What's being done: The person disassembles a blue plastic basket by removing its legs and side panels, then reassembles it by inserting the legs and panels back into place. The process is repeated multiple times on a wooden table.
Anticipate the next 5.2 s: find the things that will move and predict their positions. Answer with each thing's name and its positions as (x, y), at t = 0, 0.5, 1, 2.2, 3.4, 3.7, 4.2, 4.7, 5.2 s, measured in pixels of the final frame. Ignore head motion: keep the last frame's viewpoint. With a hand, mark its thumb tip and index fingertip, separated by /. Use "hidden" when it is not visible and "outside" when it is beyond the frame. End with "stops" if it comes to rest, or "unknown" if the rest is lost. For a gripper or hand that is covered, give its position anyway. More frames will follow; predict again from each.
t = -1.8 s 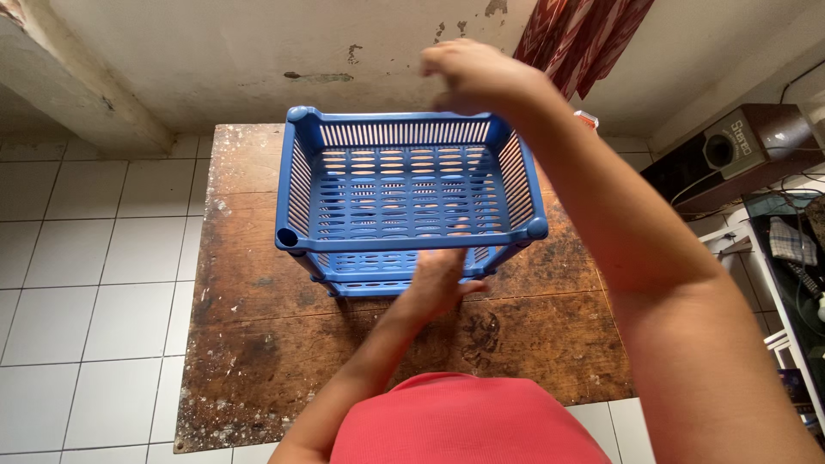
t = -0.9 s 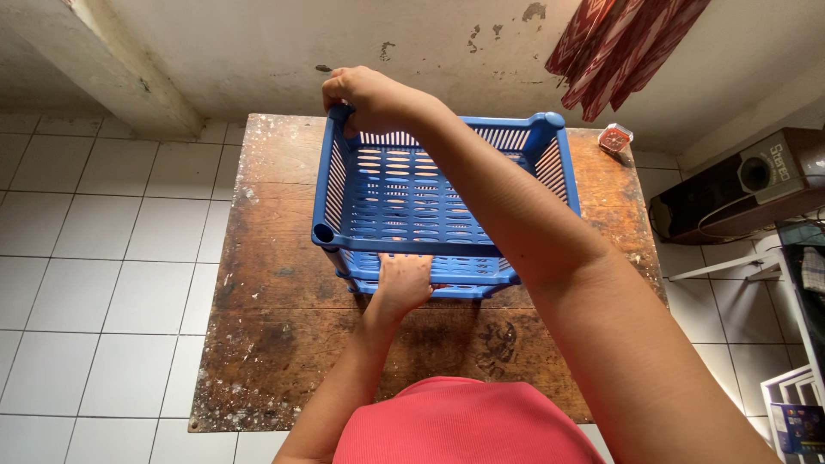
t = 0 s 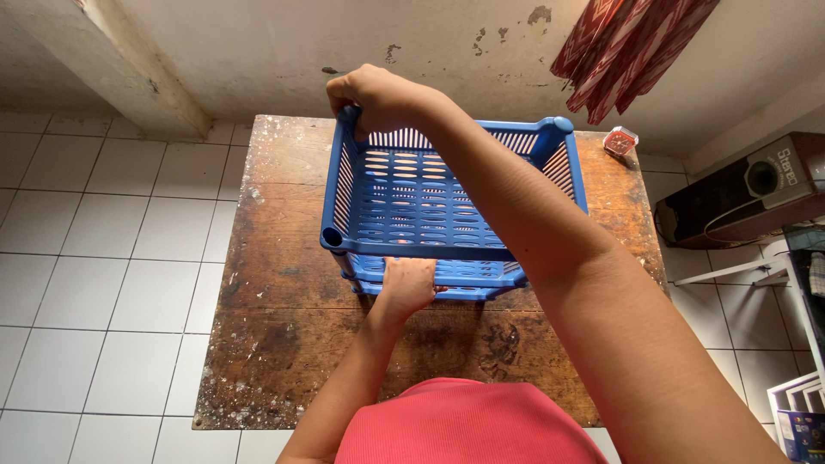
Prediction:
blue plastic basket tray with capped corners: (454, 191) (465, 149) hidden (584, 274) (601, 252) stops
long blue plastic tube leg: (538, 265) (538, 265) (538, 265) (538, 265) (534, 269) (551, 265) (535, 271) (527, 281) (527, 281)
long blue plastic tube leg with sticker: hidden hidden (526, 167) (526, 167) (526, 167) (526, 167) (526, 167) (523, 167) (582, 164)
left hand: (447, 290)/(432, 259) (447, 289)/(438, 242) (444, 287)/(435, 240) (439, 289)/(434, 242) (431, 285)/(436, 244) stops
right hand: (359, 137)/(342, 115) (390, 37)/(376, 20) unknown

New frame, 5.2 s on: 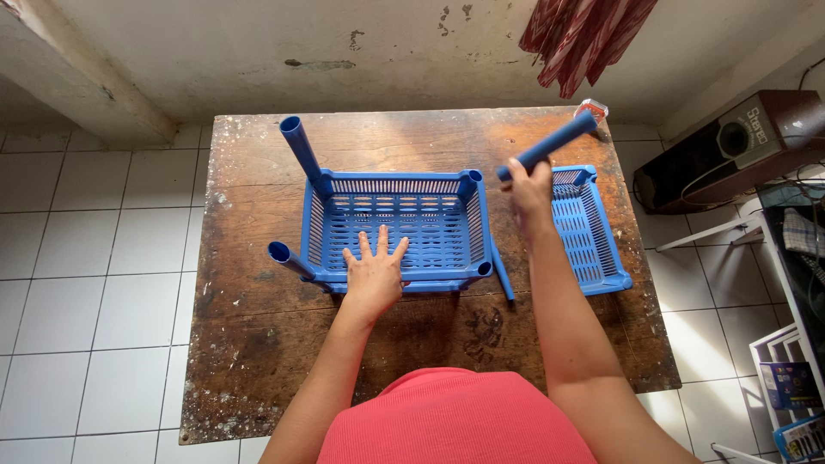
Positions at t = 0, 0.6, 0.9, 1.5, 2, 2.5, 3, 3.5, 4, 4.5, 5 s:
long blue plastic tube leg: (501, 268) (500, 252) (501, 254) (495, 261) stops
long blue plastic tube leg with sticker: (548, 144) (505, 249) (511, 244) (514, 254) stops
long blue plastic tube leg: (293, 262) (293, 262) (293, 262) (292, 260) (302, 235) (509, 246) hidden hidden hidden hidden (509, 251)
long blue plastic tube leg: (303, 151) (303, 151) (303, 151) (303, 151) (303, 151) (303, 151) (303, 151) (297, 157) (420, 89) (503, 249) (503, 259)
left hand: (403, 281)/(405, 238) (407, 282)/(406, 236) (409, 284)/(406, 237) (329, 275)/(309, 256) (337, 268)/(316, 243) (337, 273)/(312, 245) (329, 265)/(299, 230) (317, 273)/(297, 225) (315, 277)/(297, 231) (327, 278)/(296, 241) (342, 292)/(333, 277)
right hand: (508, 167)/(513, 167) (494, 280)/(503, 252) (498, 268)/(509, 239) (314, 289)/(307, 247) (303, 254)/(310, 249) (501, 260)/(517, 250) (486, 196)/(489, 188) (295, 184)/(307, 169) (394, 131)/(403, 134) (504, 278)/(519, 265) (361, 281)/(358, 255)

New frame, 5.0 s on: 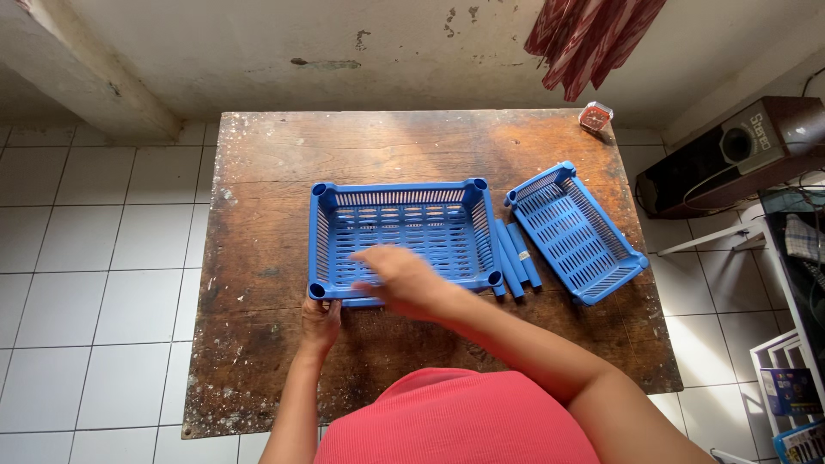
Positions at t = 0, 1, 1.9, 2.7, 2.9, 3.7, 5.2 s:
left hand: (343, 294)/(335, 279) (338, 294)/(332, 280) (476, 307)/(479, 296) (479, 299)/(482, 290) (480, 300)/(484, 294) (297, 240)/(282, 217) (323, 226)/(323, 215)
right hand: (364, 283)/(360, 257) (322, 301)/(303, 266) (457, 307)/(478, 293) (467, 202)/(476, 191) (464, 201)/(471, 185) (317, 210)/(309, 188) (320, 207)/(311, 188)

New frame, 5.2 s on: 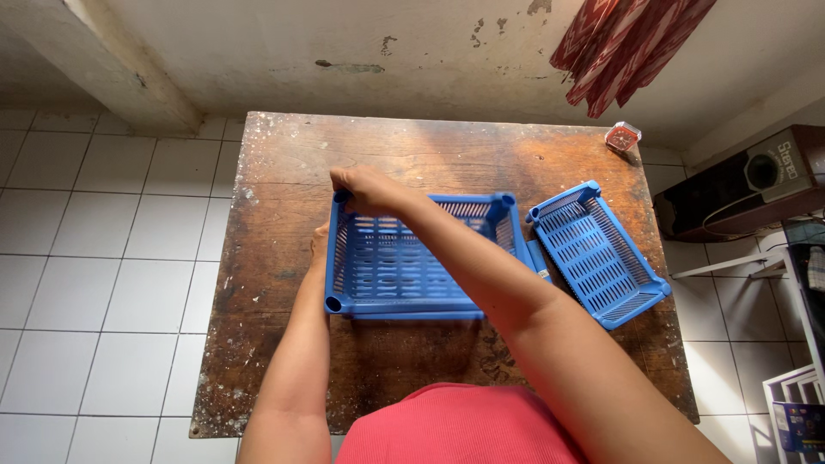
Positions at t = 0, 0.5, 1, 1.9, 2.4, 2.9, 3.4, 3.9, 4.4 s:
blue plastic basket tray with open sockets: (425, 255) (430, 253) (434, 242) (436, 139) (420, 184) stops
left hand: (349, 228)/(349, 217) (341, 255)/(337, 230) (367, 318)/(366, 313) (362, 331)/(361, 327) (360, 333)/(357, 329) (364, 336)/(331, 311) (447, 334)/(448, 305) (443, 326)/(446, 314) (443, 327)/(447, 315)
right hand: (349, 210)/(341, 190) (404, 321)/(406, 279) (442, 301)/(433, 297) (432, 166)/(429, 167) (415, 213)/(414, 210) (478, 228)/(474, 217) (480, 320)/(489, 307) (481, 319)/(491, 314) (480, 313)/(491, 313)

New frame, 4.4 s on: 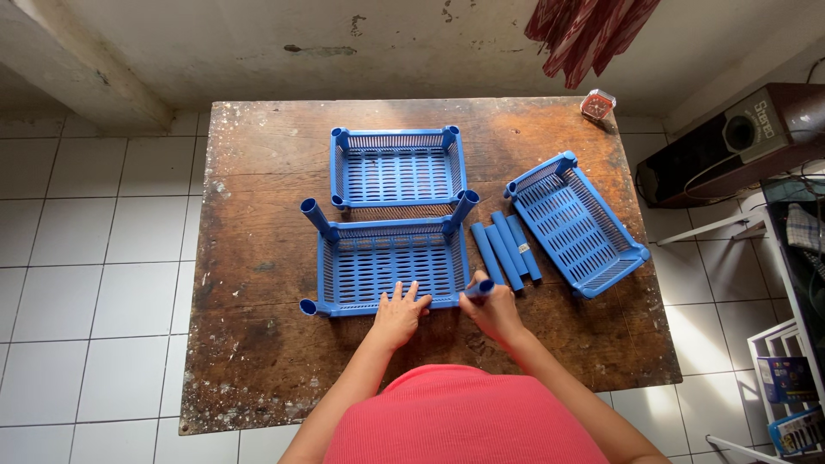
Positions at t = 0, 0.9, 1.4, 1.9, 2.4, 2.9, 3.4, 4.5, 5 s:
long blue plastic tube leg: (478, 290) (513, 264) stops
long blue plastic tube leg: (460, 211) (466, 216) (475, 207) (521, 245) (524, 252) stops
long blue plastic tube leg: (318, 219) (318, 219) (318, 219) (318, 219) (318, 219) (321, 221) (478, 204) (495, 255) hidden
long blue plastic tube leg: (316, 308) (316, 308) (316, 308) (316, 308) (316, 308) (316, 308) (316, 308) (321, 314) (474, 209)
left hand: (426, 309)/(429, 297) (427, 317)/(429, 304) (428, 317)/(431, 305) (429, 318)/(431, 305) (413, 327)/(392, 286) (413, 327)/(395, 287) (414, 331)/(396, 288) (398, 308)/(397, 281) (419, 327)/(403, 283)
right hand: (459, 293)/(471, 292) (448, 231)/(460, 219) (461, 217)/(468, 217) (519, 266)/(536, 263) (370, 252)/(369, 224) (318, 237)/(325, 222) (464, 225)/(476, 222) (321, 323)/(327, 309) (460, 236)/(472, 233)

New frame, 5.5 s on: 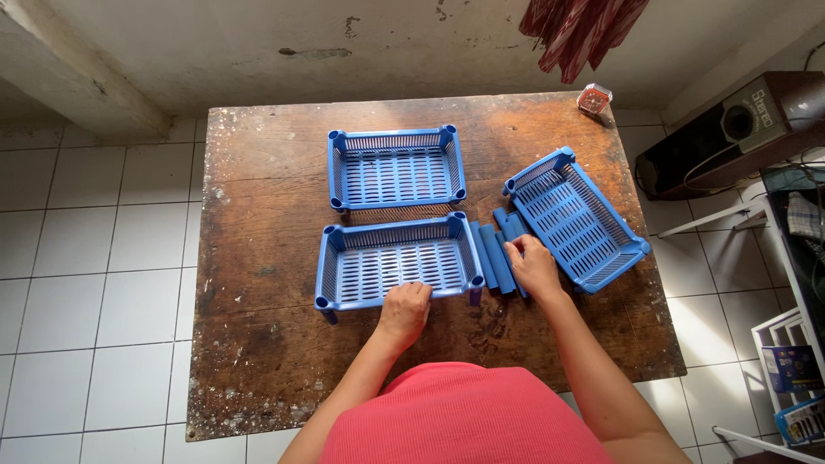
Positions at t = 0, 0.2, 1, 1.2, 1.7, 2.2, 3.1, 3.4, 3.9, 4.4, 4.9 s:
blue plastic basket base tray: (398, 263) (398, 250) (401, 254) (399, 256) (397, 256) (385, 258) (411, 213) (420, 236) (388, 206) (407, 228) (444, 235)
short blue plastic foot: (476, 295) (473, 247) (422, 267) (419, 276) (447, 250) (475, 268) (478, 271) stops
short blue plastic foot: hidden (446, 181) (415, 177) (415, 181) (418, 187) (397, 187) (432, 269) (420, 293) (459, 251) (497, 249) (474, 263)
left hand: (424, 301)/(426, 296) (418, 279)/(418, 272) (396, 255)/(404, 269) (387, 260)/(399, 276) (377, 274)/(389, 283) (359, 286)/(373, 291) (408, 287)/(421, 272) (384, 269)/(394, 292) (354, 272)/(374, 280) (363, 290)/(383, 300) (404, 314)/(422, 320)
right hand: (505, 246)/(513, 250) (494, 236)/(478, 252) (408, 278)/(421, 276) (399, 289)/(423, 284) (448, 251)/(452, 268) (471, 272)/(485, 269) (418, 280)/(425, 261) (399, 298)/(415, 284) (450, 251)/(456, 250) (489, 246)/(503, 247) (519, 178)/(496, 186)

